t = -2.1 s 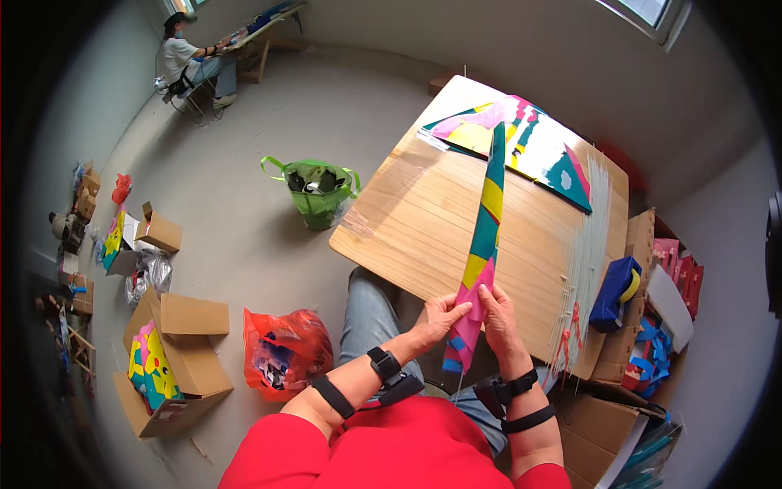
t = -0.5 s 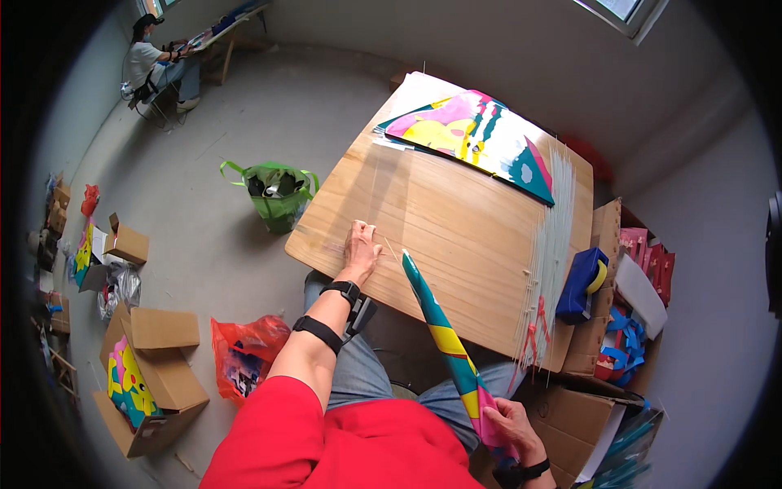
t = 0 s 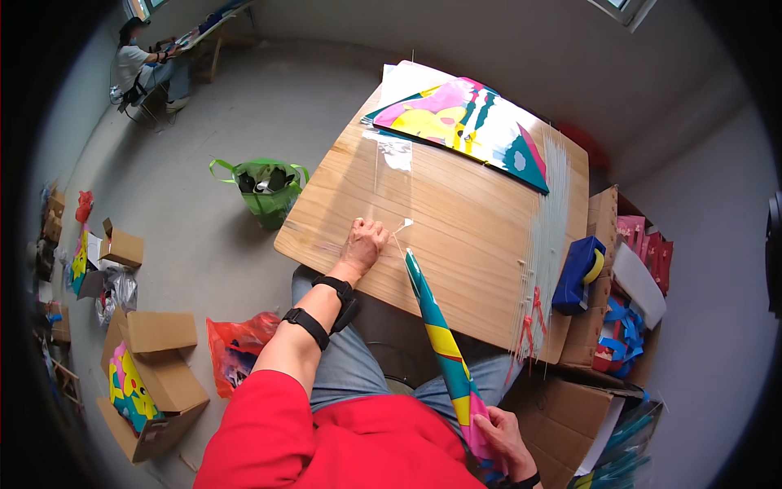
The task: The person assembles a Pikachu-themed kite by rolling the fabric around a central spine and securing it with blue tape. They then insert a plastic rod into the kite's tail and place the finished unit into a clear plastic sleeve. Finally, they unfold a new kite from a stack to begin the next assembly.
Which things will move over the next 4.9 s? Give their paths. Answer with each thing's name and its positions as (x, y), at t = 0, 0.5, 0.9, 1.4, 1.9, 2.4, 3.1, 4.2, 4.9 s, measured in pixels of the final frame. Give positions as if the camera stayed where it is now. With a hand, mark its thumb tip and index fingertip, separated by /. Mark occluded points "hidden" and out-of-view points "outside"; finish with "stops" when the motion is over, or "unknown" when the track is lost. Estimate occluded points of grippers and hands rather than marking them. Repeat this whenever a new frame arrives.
rolled colorful kite: (447, 357) (451, 367) (448, 358) (440, 336) (433, 294) (423, 294) (431, 308) (422, 266) (422, 263)
clear plastic sleeve: (391, 189) (395, 195) (394, 196) (397, 191) (414, 210) (412, 239) (426, 262) (420, 247) (418, 227)
left hand: (381, 240)/(381, 237) (392, 253)/(391, 234) (391, 244)/(390, 239) (403, 238)/(401, 235) (431, 293)/(428, 290) (423, 310)/(425, 319) (440, 318)/(444, 319) (438, 348)/(437, 347) (430, 276)/(433, 275)
right hand: (476, 416)/(472, 416) (476, 428)/(471, 428) (472, 420)/(468, 421) (462, 391)/(455, 391) (445, 334)/(438, 333) (436, 333)/(446, 333) (472, 448)/(478, 435) (443, 395)/(464, 368) (447, 400)/(478, 371)

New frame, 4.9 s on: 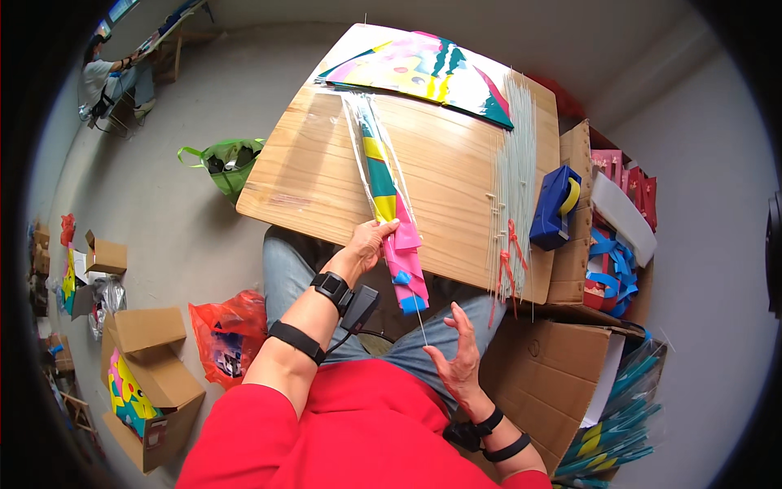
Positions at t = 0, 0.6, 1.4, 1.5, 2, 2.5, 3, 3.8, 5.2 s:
rolled colorful kite: (386, 208) (392, 224) (386, 229) (383, 229) (381, 213) (379, 205) (414, 233) (436, 146) (437, 154)
clear plastic sleeve: (378, 171) (382, 195) (381, 213) (378, 214) (381, 213) (379, 205) (414, 233) (436, 146) (435, 161)
left hand: (395, 219)/(399, 220) (401, 268)/(416, 272) (378, 262)/(404, 282) (383, 248)/(401, 263) (411, 270)/(413, 269) (418, 291)/(423, 291) (429, 350)/(435, 346) (394, 220)/(404, 209) (395, 239)/(416, 222)
right hand: (426, 349)/(454, 311) (437, 363)/(457, 332) (450, 360)/(451, 354) (445, 360)/(445, 356) (437, 341)/(453, 326) (427, 329)/(458, 297) (454, 312)/(438, 304) (434, 189)/(445, 191) (425, 236)/(441, 221)

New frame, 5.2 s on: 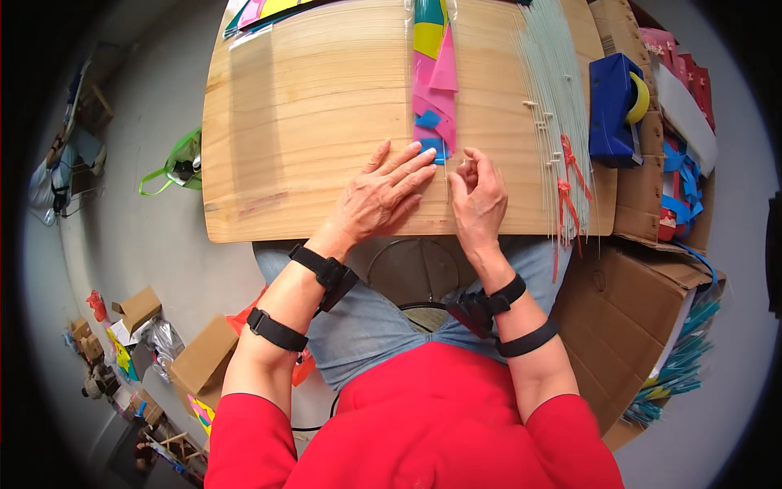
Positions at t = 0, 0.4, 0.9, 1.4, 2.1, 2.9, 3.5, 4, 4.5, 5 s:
rolled colorful kite: (431, 61) (426, 65) (425, 61) (426, 60) (425, 67) (427, 77) stops
clear plastic sleeve: (431, 71) (428, 79) (427, 73) (427, 70) (426, 77) (427, 88) stops
left hand: (411, 195)/(433, 167) (414, 186)/(432, 166) (420, 187)/(431, 166) (410, 191)/(428, 174) (404, 241)/(420, 209) (411, 211)/(407, 213) (411, 207)/(407, 210) (411, 209)/(404, 212) (409, 204)/(402, 212) (408, 200)/(398, 195)
right hand: (449, 178)/(466, 153) (442, 207)/(443, 199) (433, 226)/(434, 225) (508, 299)/(505, 282) (462, 237)/(458, 219) (461, 204)/(467, 202) (459, 201)/(466, 200) (461, 201)/(474, 187) (458, 199)/(472, 185) (458, 196)/(484, 183)

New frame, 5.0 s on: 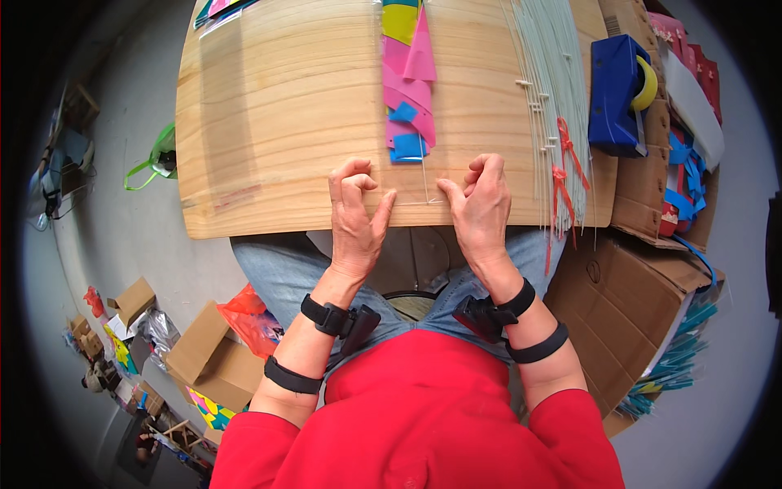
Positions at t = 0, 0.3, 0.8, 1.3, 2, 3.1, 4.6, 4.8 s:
rolled colorful kite: (404, 55) (407, 52) (396, 39) (392, 68) (412, 153) (626, 400) hidden hidden
clear plastic sleeve: (404, 67) (407, 64) (396, 47) (392, 68) (412, 153) (626, 400) hidden hidden
left hand: (389, 188)/(378, 184) (398, 212)/(410, 182) (392, 242)/(386, 199) (393, 229)/(388, 221) (424, 290)/(428, 278) (394, 250)/(396, 232) (251, 183)/(242, 158) (250, 185)/(239, 158)
right hand: (444, 182)/(473, 169) (444, 184)/(474, 172) (437, 202)/(458, 167) (464, 241)/(465, 234) (465, 234)/(445, 231) (622, 398)/(642, 412) outside outside

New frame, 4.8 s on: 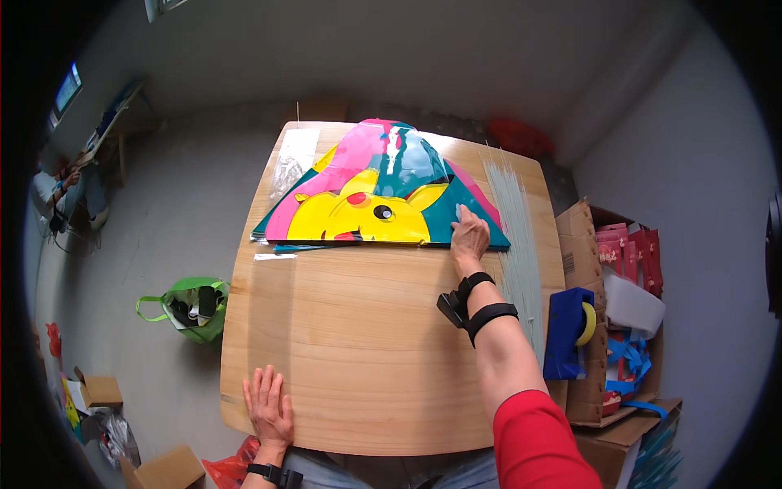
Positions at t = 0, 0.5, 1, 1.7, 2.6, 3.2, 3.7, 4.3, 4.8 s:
Pikachu kite sheet: (381, 193) (378, 186) (373, 192) (369, 192) (373, 194) (378, 192) (381, 192) (395, 173) (525, 207)
right hand: (452, 221)/(460, 214) (446, 235)/(454, 225) (454, 230)/(456, 230) (471, 187)/(461, 214) (486, 185)/(478, 192) (479, 213)/(478, 212) (467, 215)/(468, 218) (477, 204)/(494, 207) (683, 187)/(677, 197)

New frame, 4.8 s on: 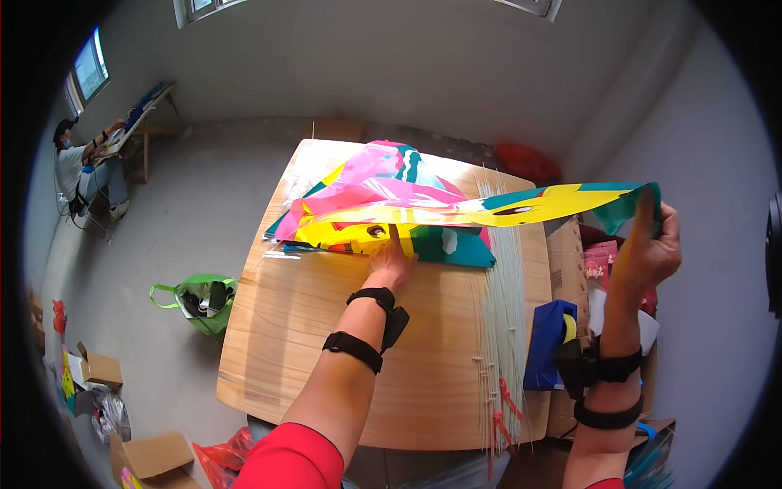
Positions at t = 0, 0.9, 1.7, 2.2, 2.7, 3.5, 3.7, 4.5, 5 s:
Pikachu kite sheet: (452, 205) (452, 394) (434, 449) outside outside (370, 464) (350, 441) outside (344, 473)
left hand: (416, 259)/(388, 223) (351, 410)/(380, 397) (374, 485)/(366, 474) (416, 462)/(421, 453) (393, 468)/(396, 456) (322, 382)/(335, 387) (290, 338)/(302, 342) (312, 407)/(303, 389) (197, 257)/(205, 257)
right hand: (645, 189)/(643, 202) (399, 483)/(412, 473) (505, 416)/(517, 394) (439, 469)/(465, 422) (424, 459)/(431, 442) outside outside outside outside

